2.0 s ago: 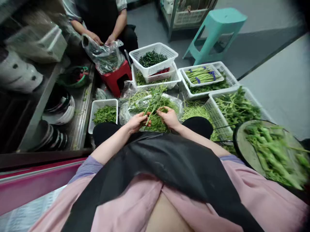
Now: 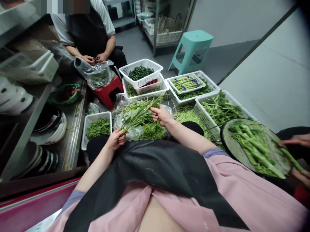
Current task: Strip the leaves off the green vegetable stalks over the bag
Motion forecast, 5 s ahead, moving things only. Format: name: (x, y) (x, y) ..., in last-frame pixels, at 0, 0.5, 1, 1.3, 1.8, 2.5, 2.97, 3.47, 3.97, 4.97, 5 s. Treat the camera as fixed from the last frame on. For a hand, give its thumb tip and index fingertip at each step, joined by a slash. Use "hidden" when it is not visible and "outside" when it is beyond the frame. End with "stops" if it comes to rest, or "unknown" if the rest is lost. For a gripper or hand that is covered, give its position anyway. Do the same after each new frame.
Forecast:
few leafy green stalks: (137, 116) (122, 115) (87, 98) (103, 103) (125, 114) (128, 114) (108, 108) (126, 114) (133, 117) (141, 121) (141, 121)
handful of stripped green leaves: hidden hidden hidden hidden (166, 105) (163, 105) (159, 108) (156, 112) (166, 117) (161, 118) (161, 118)
left hand: (126, 131)/(126, 132) (113, 130)/(113, 129) (91, 127)/(90, 127) (101, 128)/(100, 127) (111, 131)/(111, 129) (112, 132)/(112, 130) (105, 128)/(104, 129) (113, 129)/(112, 129) (121, 128)/(118, 130) (132, 128)/(132, 133) (133, 128)/(133, 133)
right hand: (148, 107)/(152, 111) (159, 128)/(159, 127) (156, 117)/(161, 120) (155, 120)/(156, 119) (159, 105)/(161, 105) (159, 106)/(160, 106) (156, 126)/(160, 126) (155, 114)/(152, 112) (164, 108)/(165, 110) (152, 123)/(151, 123) (152, 123)/(151, 123)

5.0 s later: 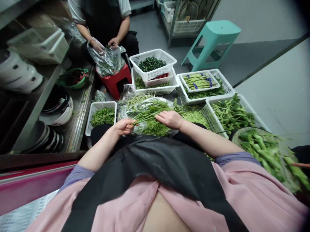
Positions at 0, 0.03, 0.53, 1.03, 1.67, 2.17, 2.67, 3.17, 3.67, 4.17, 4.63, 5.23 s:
few leafy green stalks: (146, 115) (147, 116) (148, 115) (147, 114) (149, 117) (150, 111) (151, 104) (142, 103) (137, 103) (126, 96) (135, 109) (148, 114)
handful of stripped green leaves: (168, 115) (168, 115) (165, 115) (162, 120) (159, 126) (190, 116) (175, 119) (164, 105) (160, 103) (163, 113) (167, 125) (180, 127)
left hand: (137, 122)/(137, 126) (138, 122)/(137, 126) (140, 120)/(137, 124) (147, 119)/(143, 123) (149, 121)/(145, 124) unknown
right hand: (158, 119)/(156, 119) (157, 118)/(157, 119) (162, 113)/(162, 115) (152, 120)/(152, 121) (153, 127)/(152, 126) (192, 103)/(193, 102) (170, 111)/(169, 111) (160, 105)/(158, 100) (157, 103)/(156, 99) (162, 108)/(161, 107) (158, 106)/(158, 113) (166, 118)/(167, 118)

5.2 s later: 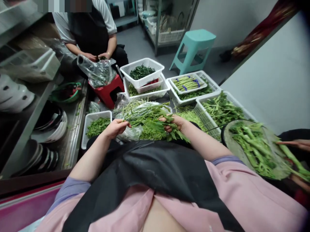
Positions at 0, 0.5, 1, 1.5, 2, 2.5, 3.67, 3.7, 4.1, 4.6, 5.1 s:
few leafy green stalks: (140, 121) (144, 119) (143, 121) (142, 120) (143, 118) (144, 126) (159, 119) (160, 119) (155, 121) (150, 121) (149, 123)
handful of stripped green leaves: (172, 130) (165, 135) (179, 117) (165, 114) (174, 111) hidden (181, 114) (181, 114) (174, 119) (187, 108) (164, 122)
left hand: (129, 124)/(129, 129) (133, 122)/(133, 125) (131, 123)/(132, 129) (138, 123)/(137, 129) (141, 123)/(139, 129) (147, 128)/(144, 134) (145, 130)/(142, 134) (145, 131)/(143, 134) (143, 128)/(141, 133) (142, 129)/(138, 133) (145, 128)/(141, 133)
right hand: (158, 122)/(160, 123) (158, 130)/(158, 130) (183, 100)/(184, 107) (153, 123)/(151, 123) (169, 106)/(166, 107) (147, 135)/(147, 134) (176, 112)/(173, 107) (176, 112)/(174, 108) (170, 117)/(166, 116) (183, 102)/(182, 101) (157, 123)/(153, 122)

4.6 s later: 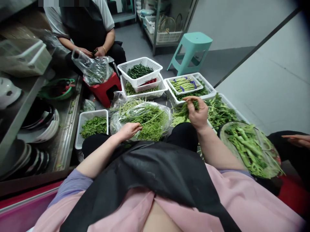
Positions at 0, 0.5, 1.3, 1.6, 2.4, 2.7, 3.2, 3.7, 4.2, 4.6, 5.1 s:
few leafy green stalks: (150, 121) (149, 123) (149, 128) (148, 133) (151, 131) (154, 123) hidden hidden hidden hidden hidden
handful of stripped green leaves: (189, 108) (164, 122) hidden hidden (156, 133) (160, 128) (167, 107) (83, 131) hidden hidden hidden
left hand: (142, 128)/(138, 133) (145, 128)/(141, 133) (149, 133)/(146, 137) (146, 137)/(146, 140) (150, 133)/(147, 136) (154, 129)/(151, 132) (147, 137)/(150, 133) unknown
right hand: (185, 103)/(183, 101) (158, 123)/(153, 122) (153, 129)/(153, 130) (154, 134)/(151, 136) (152, 130)/(150, 132) (156, 125)/(155, 125) (171, 94)/(170, 95) (84, 104)/(88, 110) (142, 131)/(138, 126) (147, 136)/(142, 134) (147, 134)/(142, 133)

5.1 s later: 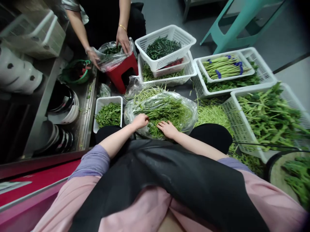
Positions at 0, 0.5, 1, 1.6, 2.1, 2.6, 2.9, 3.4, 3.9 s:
large bunch of leafy green stalks: (162, 109) (163, 108) (163, 108) (163, 107) (163, 108) (166, 107) (170, 103) stops
left hand: (146, 122)/(148, 121) (150, 119)/(149, 114) (151, 119)/(149, 115) (148, 119)/(148, 112) (148, 119)/(148, 115) (150, 110)/(151, 109) (156, 109)/(156, 109) (157, 109)/(157, 108) (158, 107)/(156, 105)
right hand: (162, 129)/(157, 126) (164, 130)/(159, 125) (166, 131)/(160, 126) (165, 130)/(159, 126) (164, 131)/(158, 126) (166, 133)/(159, 127) (160, 118)/(159, 114) (162, 114)/(162, 112) unknown

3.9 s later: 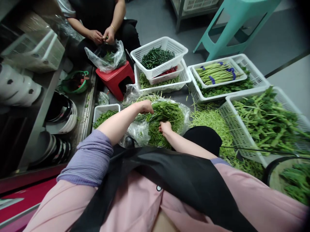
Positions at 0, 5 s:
large bunch of leafy green stalks: (164, 111) (152, 102)
left hand: (153, 116)/(151, 114) (139, 132)/(133, 134)

